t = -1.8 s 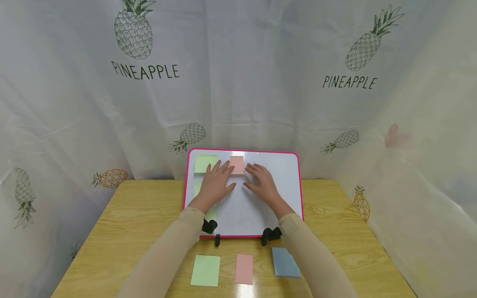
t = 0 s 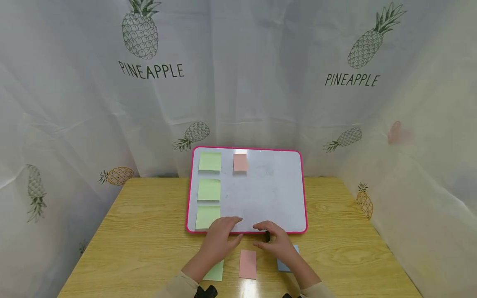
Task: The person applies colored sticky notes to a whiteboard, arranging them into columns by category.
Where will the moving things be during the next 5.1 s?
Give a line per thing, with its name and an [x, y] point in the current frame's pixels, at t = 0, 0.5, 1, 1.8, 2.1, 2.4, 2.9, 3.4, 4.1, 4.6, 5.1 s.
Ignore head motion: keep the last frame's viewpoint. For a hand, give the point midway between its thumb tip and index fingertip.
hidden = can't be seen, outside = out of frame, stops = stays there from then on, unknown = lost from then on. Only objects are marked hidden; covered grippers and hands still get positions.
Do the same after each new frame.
pink sticky note: [248, 264] [248, 264] [248, 264] [248, 265] [248, 262] [248, 261] [248, 259] [249, 258] [248, 251] [248, 245] [249, 242]
left hand: [243, 231] [242, 252] [243, 267] [246, 269] [246, 270] [245, 269] [243, 269] [242, 271] [244, 279] stops
right hand: [255, 239] [253, 263] [250, 274] [250, 274] [251, 270] [252, 266] [252, 266] [252, 267] [250, 256] [251, 245] [253, 239]

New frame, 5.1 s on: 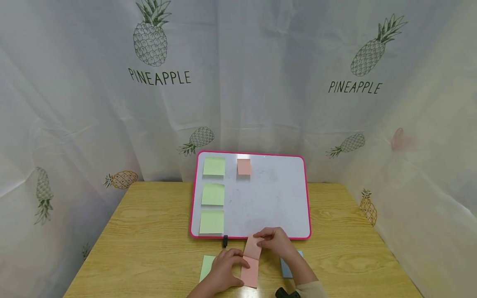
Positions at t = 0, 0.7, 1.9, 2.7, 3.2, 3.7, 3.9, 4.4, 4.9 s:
pink sticky note: [253, 247] [256, 238] [251, 215] [247, 195] [245, 193] stops
left hand: [248, 283] [249, 282] [244, 209] [242, 197] [241, 195] stops
right hand: [257, 244] [258, 233] [253, 207] [251, 202] [248, 201] stops

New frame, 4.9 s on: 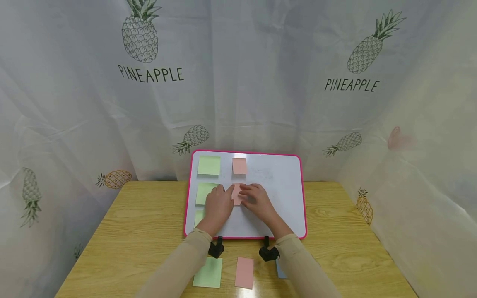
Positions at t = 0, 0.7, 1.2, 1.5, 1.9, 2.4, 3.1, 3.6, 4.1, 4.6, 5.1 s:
right hand: [240, 199] [241, 200] [241, 199] [241, 199] [244, 200] [244, 206] [243, 231] [247, 250] [247, 268] [246, 276] [245, 282]

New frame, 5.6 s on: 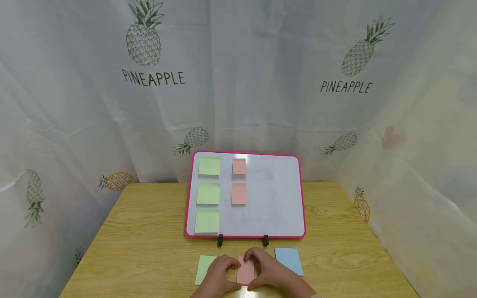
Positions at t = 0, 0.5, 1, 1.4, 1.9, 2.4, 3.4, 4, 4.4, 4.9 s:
pink sticky note: [245, 271] [246, 267] [246, 264] [249, 258] [249, 253] [249, 252] [252, 241] [252, 232] [250, 228] [242, 219]
left hand: [243, 283] [243, 278] [242, 278] [241, 278] [243, 283] [244, 282] [244, 282] [244, 270] [243, 245] [235, 225]
right hand: [246, 278] [250, 274] [251, 268] [254, 258] [252, 251] [249, 252] [254, 237] [254, 227] [252, 225] [250, 228]

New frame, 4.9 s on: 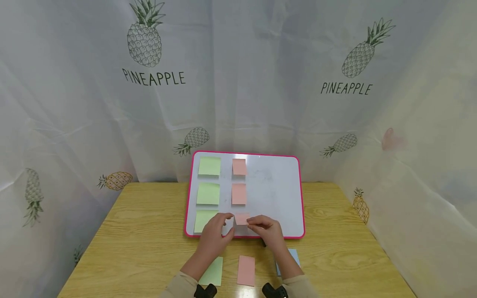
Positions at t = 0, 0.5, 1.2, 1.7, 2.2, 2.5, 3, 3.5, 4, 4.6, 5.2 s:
blue sticky note pad: [290, 261] [290, 261] [290, 261] [290, 261] [290, 261] [290, 261] [290, 261] [290, 261] [290, 261] [286, 264] [270, 267]
left hand: [235, 226] [234, 227] [237, 229] [236, 230] [238, 230] [236, 230] [238, 233] [254, 242] [270, 256] [272, 268] [270, 270]
right hand: [249, 228] [245, 232] [245, 234] [245, 230] [243, 227] [244, 227] [248, 230] [264, 241] [281, 257] [280, 272] [274, 280]

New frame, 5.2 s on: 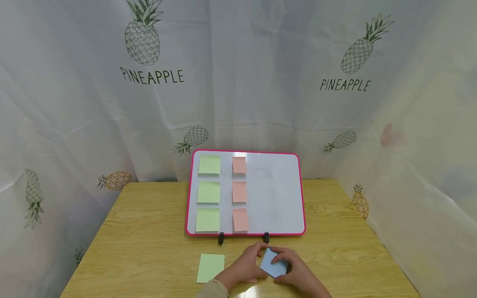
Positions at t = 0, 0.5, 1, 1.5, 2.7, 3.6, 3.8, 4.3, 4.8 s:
blue sticky note pad: [274, 262] [273, 263] [274, 270] stops
blue sticky note: hidden [274, 262] [276, 261] [276, 260] [281, 253] [281, 250] stops
right hand: [276, 277] [276, 275] [278, 269] [283, 266] [284, 259] [289, 253] [290, 252] [292, 250] [293, 247]

